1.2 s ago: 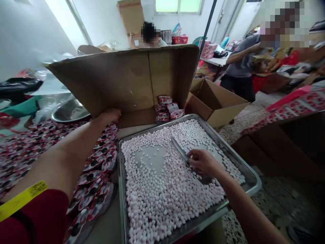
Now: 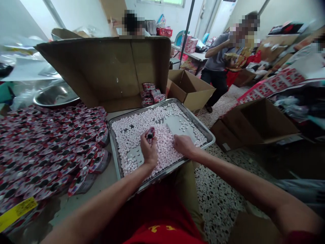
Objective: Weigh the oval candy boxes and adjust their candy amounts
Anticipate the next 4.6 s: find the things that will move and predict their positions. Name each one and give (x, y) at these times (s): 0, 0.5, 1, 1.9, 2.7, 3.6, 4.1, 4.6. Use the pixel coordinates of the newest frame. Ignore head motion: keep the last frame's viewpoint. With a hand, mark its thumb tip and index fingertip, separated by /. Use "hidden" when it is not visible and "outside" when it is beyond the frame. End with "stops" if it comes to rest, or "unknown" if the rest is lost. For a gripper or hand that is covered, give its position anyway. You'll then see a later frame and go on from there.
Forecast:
long metal candy scoop: (170, 135) (164, 128) (156, 123) (163, 120) (159, 129) (171, 116) (171, 115) hidden
pink oval candy box: (150, 135) (146, 115) (145, 122) (147, 115) (144, 126) (143, 129) (141, 133) (89, 193)
left hand: (155, 137)/(148, 133) (149, 119)/(146, 114) (148, 127)/(148, 119) (150, 116)/(145, 113) (146, 131)/(145, 124) (147, 132)/(142, 127) (148, 138)/(142, 130) (92, 197)/(83, 192)
right hand: (178, 143)/(176, 142) (167, 134)/(170, 132) (161, 125)/(164, 123) (170, 126)/(167, 125) (167, 132)/(166, 130) (177, 120)/(179, 118) (174, 119)/(175, 118) unknown

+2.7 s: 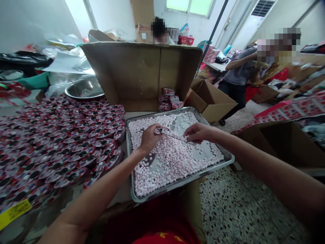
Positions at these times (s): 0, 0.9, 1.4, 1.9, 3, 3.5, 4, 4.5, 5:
long metal candy scoop: (177, 137) (191, 126) (188, 124) hidden (184, 127) (201, 132) (181, 138) (180, 137) (178, 133)
pink oval candy box: (160, 131) (160, 133) (158, 138) (102, 190) hidden hidden hidden hidden hidden
pink oval candy box: hidden hidden hidden hidden (153, 95) (145, 134) (166, 129) (162, 120) (164, 127)
left hand: (162, 136)/(162, 129) (163, 137)/(159, 131) (165, 144)/(160, 134) (104, 195)/(98, 188) (155, 95)/(152, 94) (150, 140)/(142, 136) (167, 133)/(163, 128) (160, 124)/(161, 119) (163, 131)/(164, 125)
right hand: (186, 142)/(185, 140) (198, 131)/(198, 129) (191, 129)/(191, 128) unknown

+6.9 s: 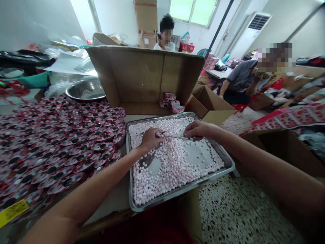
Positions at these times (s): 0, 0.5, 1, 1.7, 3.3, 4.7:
long metal candy scoop: (177, 136) (190, 131) (190, 124) (185, 127) hidden (196, 143)
pink oval candy box: (160, 134) (162, 133) (164, 136) (160, 146) hidden hidden
pink oval candy box: hidden hidden hidden hidden (181, 107) (163, 134)
left hand: (164, 139)/(162, 132) (166, 139)/(163, 133) (166, 143)/(164, 134) (157, 151)/(158, 142) (182, 113)/(180, 107) (167, 138)/(160, 132)
right hand: (186, 138)/(187, 138) (203, 137)/(200, 135) (191, 131)/(190, 130) (190, 134)/(189, 131) unknown

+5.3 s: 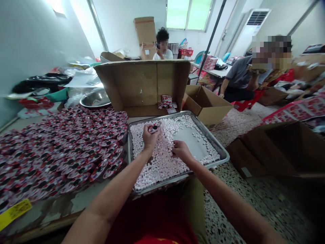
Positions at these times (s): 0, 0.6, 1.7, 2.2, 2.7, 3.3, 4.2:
long metal candy scoop: (170, 141) (165, 133) (174, 129) (171, 138) (164, 132) (165, 127) (177, 133)
pink oval candy box: (154, 127) (157, 131) (156, 125) (153, 125) (157, 130) (157, 131) (159, 133)
left hand: (159, 130)/(153, 126) (158, 136)/(158, 130) (159, 127)/(155, 124) (156, 128)/(153, 124) (158, 136)/(158, 130) (159, 135)/(157, 130) (155, 135)/(157, 129)
right hand: (170, 150)/(170, 148) (175, 138)/(174, 136) (179, 137)/(176, 137) (176, 145)/(175, 143) (175, 135)/(173, 134) (177, 130)/(177, 127) (186, 135)/(186, 136)

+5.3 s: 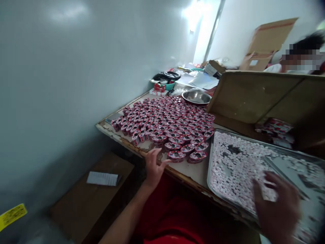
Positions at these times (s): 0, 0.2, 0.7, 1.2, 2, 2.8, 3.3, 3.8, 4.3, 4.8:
batch of pink oval candy boxes: (168, 123) (168, 123) (161, 123) (157, 122) (163, 115) (163, 115) (163, 115) (163, 115) (159, 121) (160, 120)
steel bowl with red outside: (197, 98) (197, 98) (197, 98) (197, 98) (194, 95) (218, 39) (264, 53) (271, 56) (278, 58) (278, 58)
left hand: (166, 157)/(160, 150) (144, 145)/(135, 136) (156, 143)/(146, 129) (166, 162)/(172, 142) unknown
right hand: (237, 181)/(247, 169) (193, 168)/(204, 156) (179, 158)/(190, 146) (177, 158)/(196, 147) (189, 101)/(188, 97) (214, 47)/(210, 45) (261, 48)/(253, 43) (264, 52)/(282, 29) (191, 166)/(197, 141) (186, 157)/(188, 138)

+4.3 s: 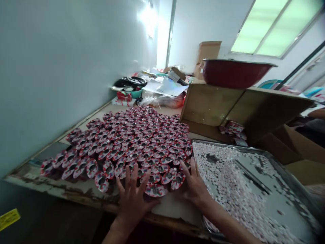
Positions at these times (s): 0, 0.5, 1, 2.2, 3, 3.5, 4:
pink oval candy box: (156, 191) (156, 183) (149, 159) hidden hidden hidden hidden
batch of pink oval candy boxes: (129, 144) (131, 142) (129, 136) (146, 136) (136, 136) stops
small digital scale: (48, 155) (48, 155) (48, 155) (48, 155) (44, 154) (79, 158) (117, 162)
left hand: (159, 197)/(150, 172) (158, 184)/(149, 165) (152, 164)/(144, 146) (121, 189)/(107, 167) (29, 153)/(23, 150) unknown
right hand: (178, 195)/(180, 162) (171, 185)/(169, 159) (164, 165)/(164, 144) (178, 188)/(179, 169) unknown

